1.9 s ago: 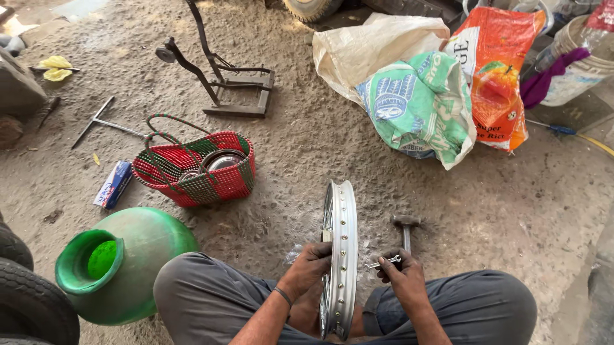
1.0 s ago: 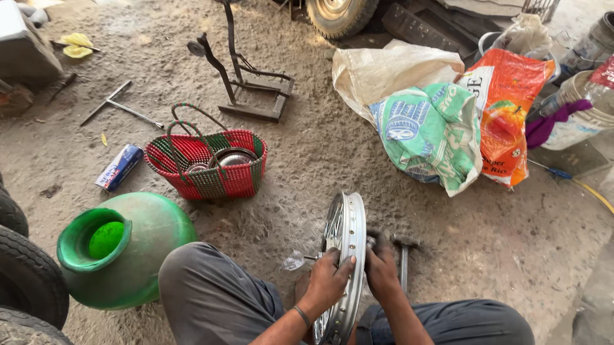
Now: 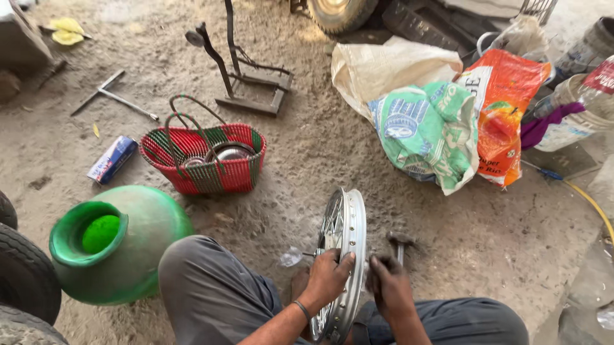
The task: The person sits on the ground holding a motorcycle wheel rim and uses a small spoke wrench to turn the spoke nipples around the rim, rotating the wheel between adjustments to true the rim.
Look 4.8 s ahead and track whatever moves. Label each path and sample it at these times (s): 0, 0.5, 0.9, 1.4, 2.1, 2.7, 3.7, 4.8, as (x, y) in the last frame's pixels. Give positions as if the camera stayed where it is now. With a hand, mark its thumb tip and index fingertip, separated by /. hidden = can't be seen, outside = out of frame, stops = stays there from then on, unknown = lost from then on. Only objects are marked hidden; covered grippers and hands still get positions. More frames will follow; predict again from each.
right hand: (369, 256)/(367, 257) (368, 278)/(369, 280) (361, 244)/(356, 236) (364, 283)/(365, 280) (356, 233)/(352, 221) (357, 271)/(359, 273) (359, 271)/(364, 274) (360, 243)/(356, 238)

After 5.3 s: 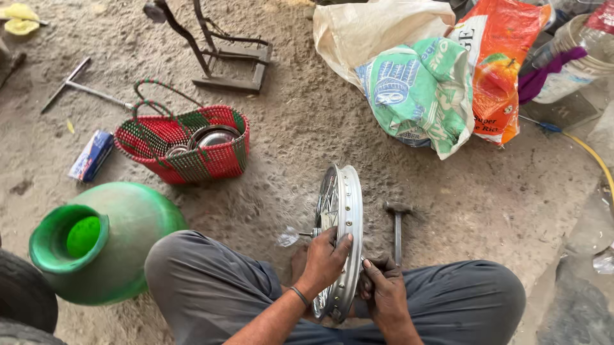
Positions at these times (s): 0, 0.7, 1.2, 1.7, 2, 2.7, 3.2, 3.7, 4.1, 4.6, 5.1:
right hand: (364, 261)/(366, 262) (351, 208)/(345, 198) (362, 254)/(365, 254) (357, 244)/(358, 243) (353, 209)/(344, 201) (360, 265)/(352, 274) (358, 222)/(355, 241) (362, 223)/(352, 235) (359, 246)/(358, 264) (353, 232)/(350, 245) (364, 227)/(358, 236)

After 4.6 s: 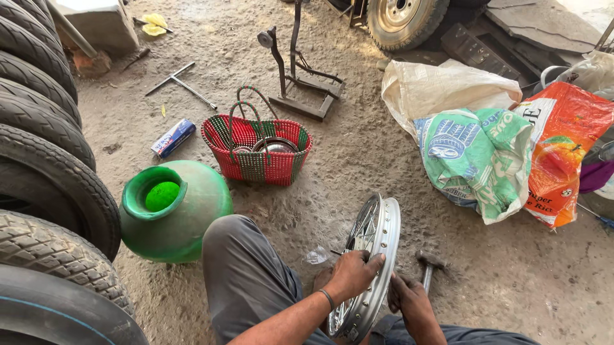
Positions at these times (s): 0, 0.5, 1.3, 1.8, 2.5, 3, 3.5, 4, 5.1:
left hand: (383, 257)/(374, 268) (383, 262)/(380, 264) (378, 258)/(369, 268) (383, 257)/(378, 262) (384, 262)/(377, 266) (382, 261)/(371, 268) (381, 261)/(378, 265) (382, 262)/(379, 265) (377, 277)/(373, 269)
right hand: (391, 263)/(384, 276) (402, 263)/(393, 271) (387, 274)/(391, 292) (400, 243)/(393, 235) (391, 279)/(378, 280) (380, 277)/(378, 292) (393, 222)/(391, 220) (381, 262)/(380, 242) (389, 269)/(390, 260)

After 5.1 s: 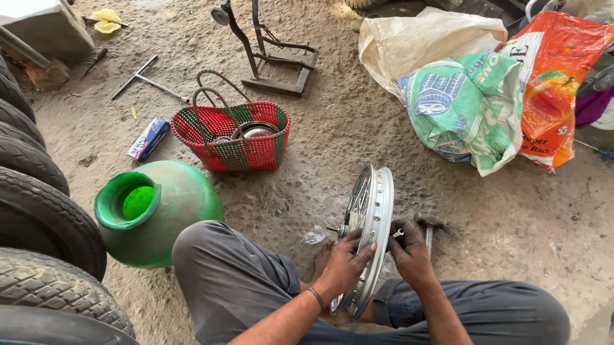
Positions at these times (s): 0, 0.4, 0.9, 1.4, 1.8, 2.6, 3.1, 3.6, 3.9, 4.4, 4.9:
silver spoked motorcycle wheel rim: (366, 241) (367, 239) (367, 237) (368, 233) (371, 235) (371, 235) (372, 236) (372, 232) (374, 231) (377, 225) (378, 222)
small metal spoke wrench: (397, 234) (399, 225) (400, 239) (406, 231) (391, 242) (394, 251) (393, 247) (404, 242) (394, 250) (402, 245) (403, 254)
left hand: (375, 247)/(371, 239) (376, 244)/(376, 237) (373, 234)/(373, 233) (372, 233)/(363, 233) (375, 249)/(362, 243) (374, 254)/(365, 255) (371, 250)/(362, 243) (370, 260)/(371, 244) (376, 257)/(376, 251) (379, 247)/(376, 248) (382, 246)/(376, 248)
right hand: (387, 237)/(387, 228) (393, 222)/(390, 220) (394, 235)/(395, 238) (408, 228)/(405, 225) (384, 247)/(380, 241) (392, 254)/(399, 255) (387, 249)/(390, 243) (398, 247)/(400, 239) (389, 252)/(393, 236) (395, 249)/(397, 243) (397, 258)/(401, 256)

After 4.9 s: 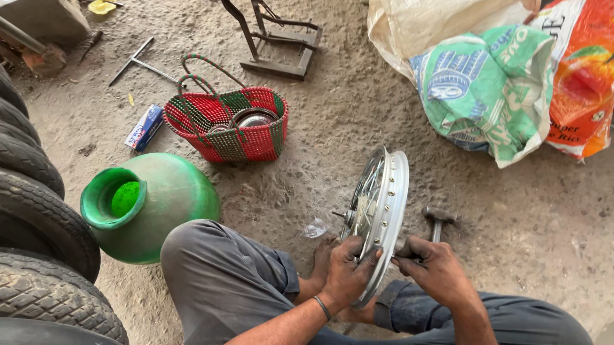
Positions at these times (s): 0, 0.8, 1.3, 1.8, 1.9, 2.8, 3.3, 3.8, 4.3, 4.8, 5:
silver spoked motorcycle wheel rim: (377, 224) (375, 227) (363, 242) stops
small metal spoke wrench: (405, 258) (401, 252) (391, 252) (390, 251) (390, 251) (395, 221) hidden hidden hidden hidden hidden
left hand: (380, 251)/(374, 252) (373, 253)/(370, 253) (364, 241)/(377, 240) (362, 244)/(372, 237) (361, 243)/(372, 237) (372, 244)/(372, 241) (378, 240)/(372, 238) (370, 242)/(366, 243) (378, 239)/(374, 238) stops
right hand: (397, 262)/(402, 260) (395, 255)/(399, 251) (395, 254)/(396, 254) (388, 252)/(388, 255) (387, 252)/(386, 255) (390, 220)/(386, 214) (397, 237)/(395, 237) (390, 280)/(397, 282) (396, 222)/(392, 216) (393, 252)/(391, 251) (392, 216)/(386, 210)

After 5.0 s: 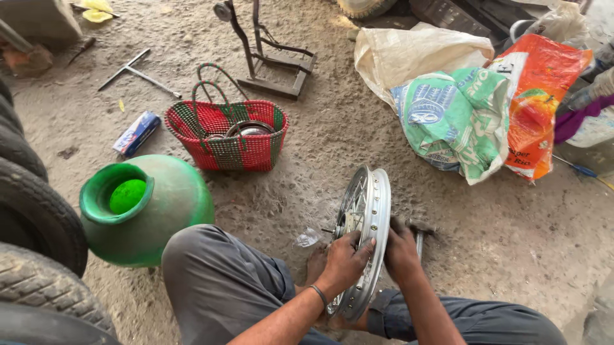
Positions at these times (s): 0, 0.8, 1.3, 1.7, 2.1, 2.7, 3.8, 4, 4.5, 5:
right hand: (384, 222)/(378, 217) (387, 257)/(381, 255) (385, 243)/(382, 246) (390, 230)/(385, 229) (385, 225)/(385, 215) (387, 273)/(382, 281) (386, 273)/(377, 285) (390, 228)/(384, 237) (380, 217)/(376, 213) (381, 219)/(384, 214)

